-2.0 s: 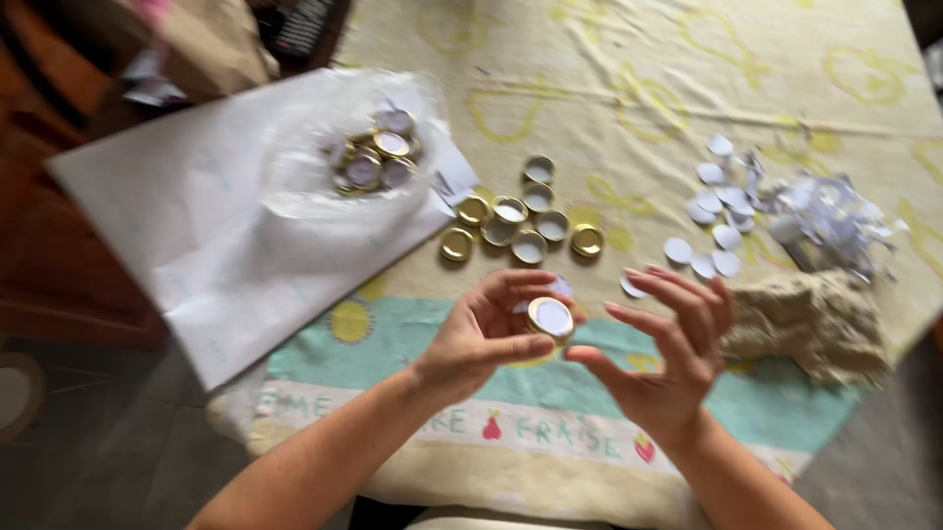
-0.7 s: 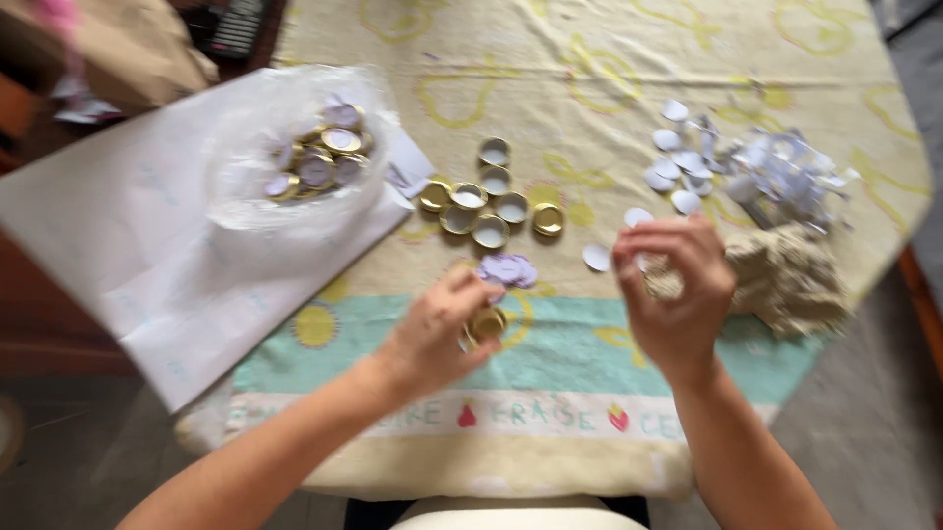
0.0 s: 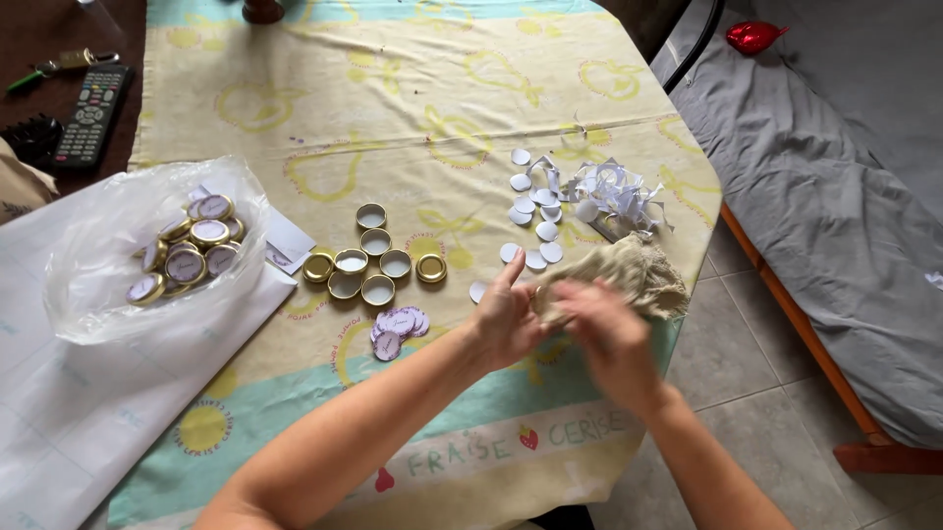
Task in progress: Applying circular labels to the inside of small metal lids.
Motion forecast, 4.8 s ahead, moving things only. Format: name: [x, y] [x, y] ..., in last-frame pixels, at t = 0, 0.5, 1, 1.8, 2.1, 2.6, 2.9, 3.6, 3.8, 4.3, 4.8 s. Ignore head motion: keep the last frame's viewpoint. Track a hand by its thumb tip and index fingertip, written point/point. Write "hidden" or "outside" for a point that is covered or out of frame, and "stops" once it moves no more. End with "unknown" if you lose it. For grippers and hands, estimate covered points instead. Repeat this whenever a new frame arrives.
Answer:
small gold metal lid: [486, 354] [531, 326] [427, 423] [425, 423] [425, 423] hidden hidden hidden hidden hidden hidden
round purple-and-white label: hidden hidden hidden [414, 354] [413, 360] [409, 387] stops
left hand: [526, 249]/[568, 284] [499, 270]/[541, 312] [403, 390]/[404, 396] [402, 358]/[412, 338] [406, 383]/[407, 362] [412, 406]/[406, 386] [414, 412]/[405, 388] stops
right hand: [564, 321]/[555, 307] [559, 352]/[569, 308] [426, 444]/[429, 420] [421, 356]/[426, 356] [415, 367]/[422, 356] [423, 396]/[413, 384] [431, 404]/[413, 390] stops

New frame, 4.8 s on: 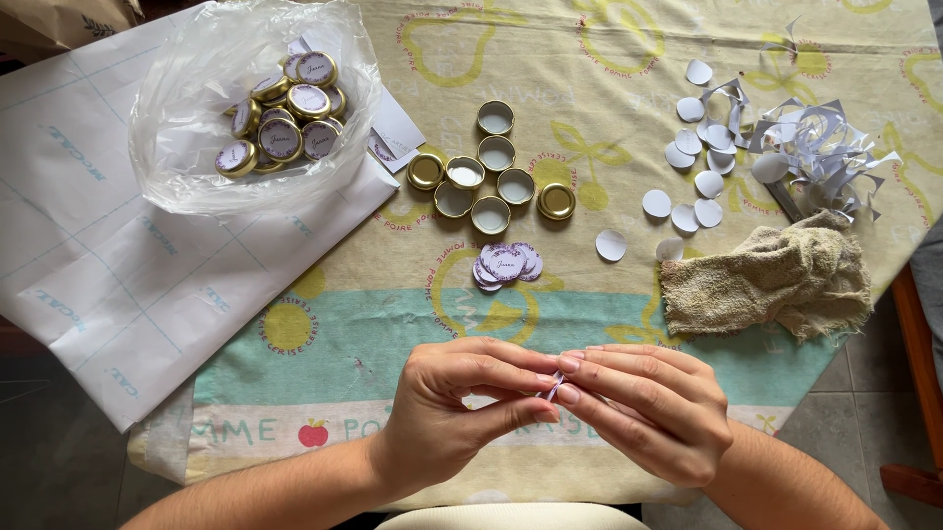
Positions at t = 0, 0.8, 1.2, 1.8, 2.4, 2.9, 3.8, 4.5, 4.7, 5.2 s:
round purple-and-white label: [554, 386] [554, 388] [553, 387] [557, 381] [547, 367] [559, 372] [558, 377] stops
left hand: [555, 413]/[551, 388] [554, 415]/[551, 389] [555, 415]/[552, 390] [545, 403]/[551, 381] [543, 400]/[545, 378] [545, 394]/[554, 378] [546, 406]/[552, 384] stops
right hand: [582, 415]/[558, 388] [584, 417]/[557, 390] [583, 418]/[556, 391] [564, 404]/[566, 385] [568, 367]/[580, 359] [570, 388]/[570, 371] [577, 400]/[566, 385] stops

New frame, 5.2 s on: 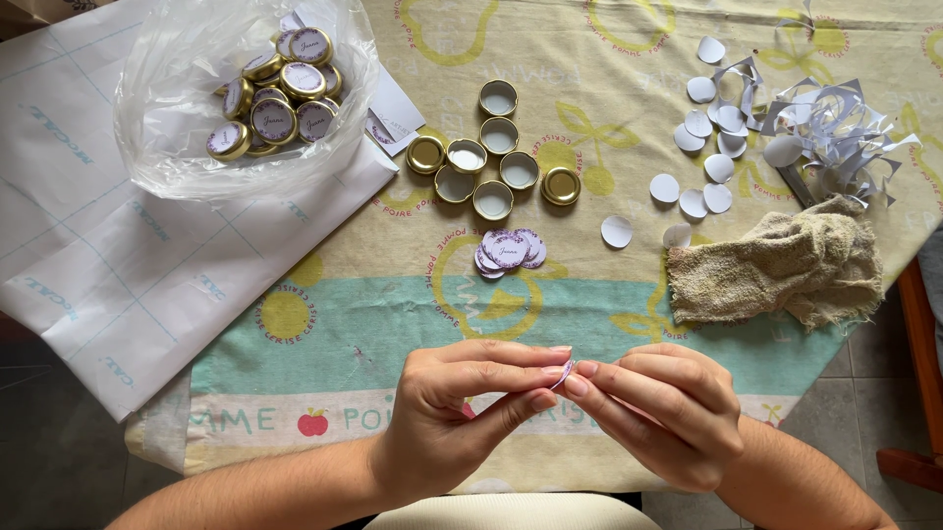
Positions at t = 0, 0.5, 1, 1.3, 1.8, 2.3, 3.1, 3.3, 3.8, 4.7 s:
round purple-and-white label: [563, 372] [564, 372] [563, 373] [562, 373] [563, 372] [564, 371] [559, 365] [556, 359] [544, 360] [575, 453]
left hand: [549, 397]/[559, 379] [551, 402]/[557, 379] [552, 401]/[558, 379] [551, 401]/[557, 379] [550, 399]/[560, 380] [552, 401]/[560, 380] [547, 391]/[560, 376] [552, 388]/[544, 379] [536, 360]/[531, 359] [552, 480]/[562, 480]
right hand: [581, 392]/[574, 377] [580, 393]/[573, 378] [581, 393]/[574, 378] [581, 393]/[574, 378] [581, 395]/[571, 376] [584, 392]/[575, 378] [582, 383]/[573, 374] [573, 376]/[578, 371] [575, 387]/[561, 370] [596, 447]/[600, 448]

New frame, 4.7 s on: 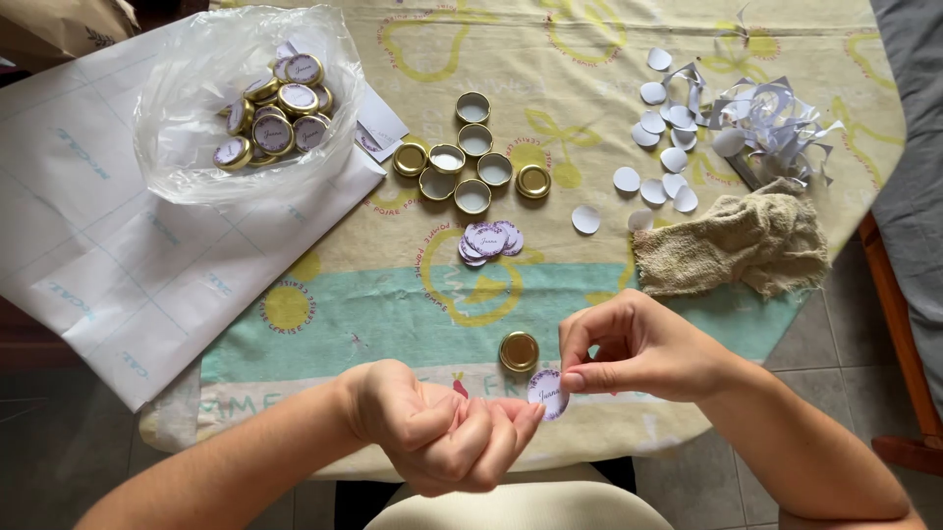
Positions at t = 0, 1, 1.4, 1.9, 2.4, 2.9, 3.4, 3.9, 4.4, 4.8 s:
round purple-and-white label: [548, 393] [520, 349] [521, 348] [521, 349] [520, 350] [518, 351] stops
left hand: [527, 410]/[535, 408] [514, 363]/[497, 351] [514, 361]/[504, 357] [516, 360]/[503, 360] [513, 362]/[502, 356] [515, 368]/[504, 338] [514, 367]/[500, 335] [514, 371]/[498, 335] [514, 367]/[507, 328] [515, 377]/[510, 311]
right hand: [565, 385]/[571, 388] [539, 346]/[543, 348] [539, 344]/[544, 348] [541, 338]/[544, 343] [557, 355]/[542, 349] [550, 371]/[531, 358] [540, 367]/[525, 359] [531, 367]/[518, 358] [551, 372]/[529, 365] [551, 373]/[522, 352]

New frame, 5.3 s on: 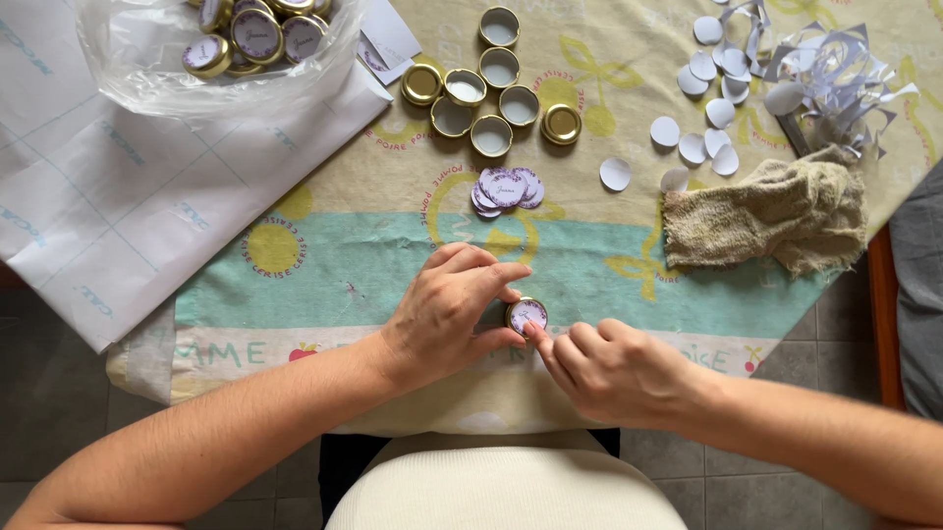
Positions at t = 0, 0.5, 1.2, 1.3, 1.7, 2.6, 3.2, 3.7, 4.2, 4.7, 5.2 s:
left hand: [529, 346]/[528, 270] [529, 346]/[526, 272] [528, 346]/[526, 273] [530, 346]/[527, 272] [527, 347]/[525, 272] [521, 344]/[526, 273] [516, 342]/[527, 273] [525, 346]/[527, 272] [529, 366]/[533, 268] [523, 349]/[533, 267] [518, 350]/[533, 268]
right hand: [568, 360]/[534, 338] [560, 343]/[533, 336] [558, 358]/[536, 342] [559, 364]/[530, 344] [562, 343]/[534, 334] [548, 344]/[515, 326] [540, 354]/[521, 333] [544, 335]/[518, 318] [552, 327]/[553, 288] [554, 366]/[535, 331] [552, 352]/[535, 319]

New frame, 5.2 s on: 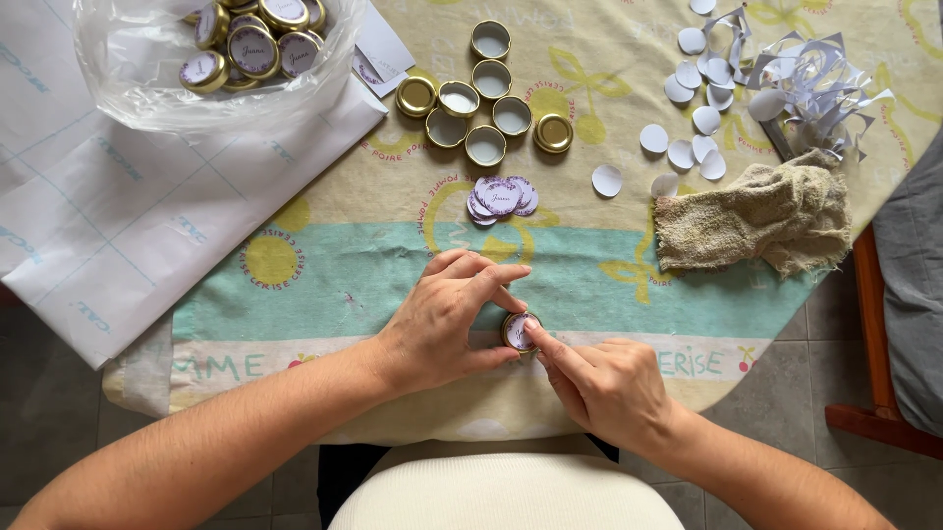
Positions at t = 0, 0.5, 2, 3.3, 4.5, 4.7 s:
small gold metal lid: [522, 331] [521, 334] [523, 335] [524, 333] [562, 286] [576, 290]
round purple-and-white label: [522, 331] [523, 334] [523, 333] [524, 333] [565, 286] [580, 291]
left hand: [515, 356]/[527, 274] [511, 358]/[526, 276] [521, 359]/[520, 274] [520, 362]/[517, 269] [559, 309]/[575, 250] [580, 322]/[584, 271]
right hand: [548, 356]/[530, 324] [576, 330]/[544, 312] [545, 376]/[513, 343] [553, 377]/[526, 343] [600, 303]/[568, 268] [574, 307]/[562, 292]

